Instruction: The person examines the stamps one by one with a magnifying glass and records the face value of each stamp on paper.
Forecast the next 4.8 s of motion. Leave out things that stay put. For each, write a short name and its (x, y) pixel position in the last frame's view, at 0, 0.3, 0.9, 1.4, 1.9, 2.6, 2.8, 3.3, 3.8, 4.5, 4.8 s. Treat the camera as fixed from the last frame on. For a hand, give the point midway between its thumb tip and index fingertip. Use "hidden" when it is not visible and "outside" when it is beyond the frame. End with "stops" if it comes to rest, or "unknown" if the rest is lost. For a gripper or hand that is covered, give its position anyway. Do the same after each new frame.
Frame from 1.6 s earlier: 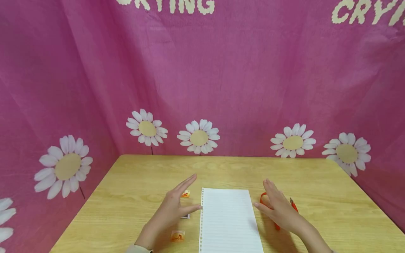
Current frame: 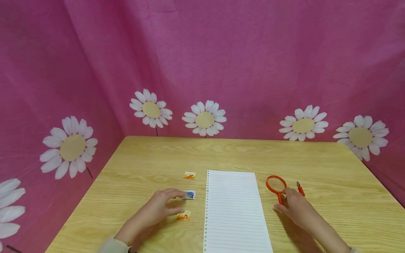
left hand: (189, 200) (186, 205) (184, 211) stops
right hand: (276, 199) (277, 199) (279, 200) (280, 201) (282, 201) (286, 197) (286, 196) (288, 197) (290, 197) (288, 198) (285, 199)

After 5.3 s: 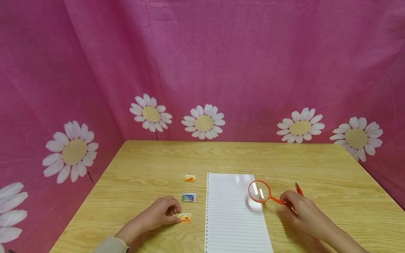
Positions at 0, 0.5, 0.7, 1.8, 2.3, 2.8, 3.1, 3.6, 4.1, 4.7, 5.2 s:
red magnifying glass: (270, 197) (265, 197) (261, 198) (245, 206) (240, 207) (235, 208) (231, 209) (225, 211) (219, 214) (212, 215) (209, 217)
right hand: (281, 201) (276, 202) (273, 202) (256, 206) (250, 207) (246, 208) (241, 208) (237, 210) (231, 211) (224, 211) (220, 213)

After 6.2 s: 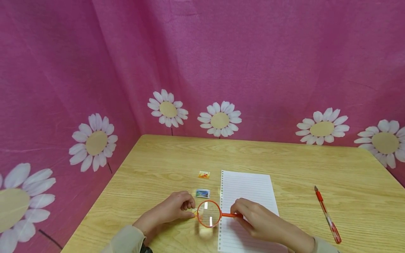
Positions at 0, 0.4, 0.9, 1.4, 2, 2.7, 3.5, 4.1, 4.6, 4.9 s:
red magnifying glass: (221, 214) (221, 215) (221, 215) (221, 215) (225, 215) (231, 214) (242, 212) (252, 211) (260, 211) (265, 211)
right hand: (233, 212) (233, 213) (233, 213) (234, 213) (236, 213) (243, 212) (255, 212) (265, 211) (273, 211) (277, 211)

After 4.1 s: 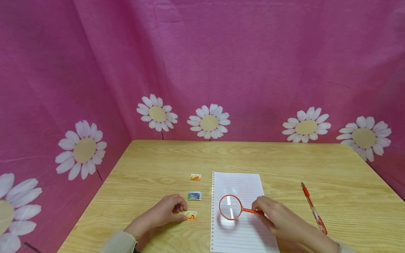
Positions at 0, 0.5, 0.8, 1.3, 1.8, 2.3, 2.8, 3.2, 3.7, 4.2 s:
red magnifying glass: (242, 209) (250, 208) (255, 208) (263, 207) (272, 206) (280, 207) (287, 207) (289, 207) (289, 201) (290, 198)
right hand: (254, 208) (262, 208) (266, 208) (274, 207) (284, 210) (291, 212) (298, 213) (301, 212) (300, 207) (298, 204)

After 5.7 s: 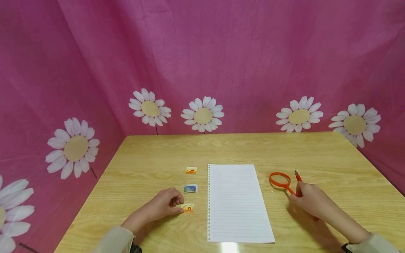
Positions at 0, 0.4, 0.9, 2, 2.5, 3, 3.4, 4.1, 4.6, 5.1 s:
red pen: (299, 179) (299, 179) (299, 179) (299, 179) (299, 179) (299, 179) (299, 179) (305, 192) (305, 194) (314, 202)
left hand: (186, 204) (187, 204) (187, 204) (191, 205) (200, 212) (207, 219) (210, 224) stops
right hand: (292, 194) (289, 199) (288, 201) (288, 194) (293, 187) (296, 181) (297, 179) stops

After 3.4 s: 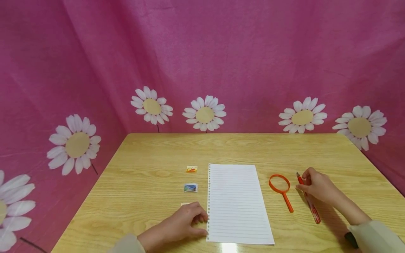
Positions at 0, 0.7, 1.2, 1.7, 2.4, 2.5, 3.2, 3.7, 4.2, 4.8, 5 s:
red pen: (308, 198) (305, 197) (306, 199) (316, 210) (318, 217) (318, 217) (313, 205) (320, 186) (306, 199) (281, 192) (274, 188)
right hand: (298, 181) (298, 179) (299, 177) (299, 180) (310, 186) (310, 188) (306, 182) (302, 180) (300, 183) (280, 182) (272, 182)

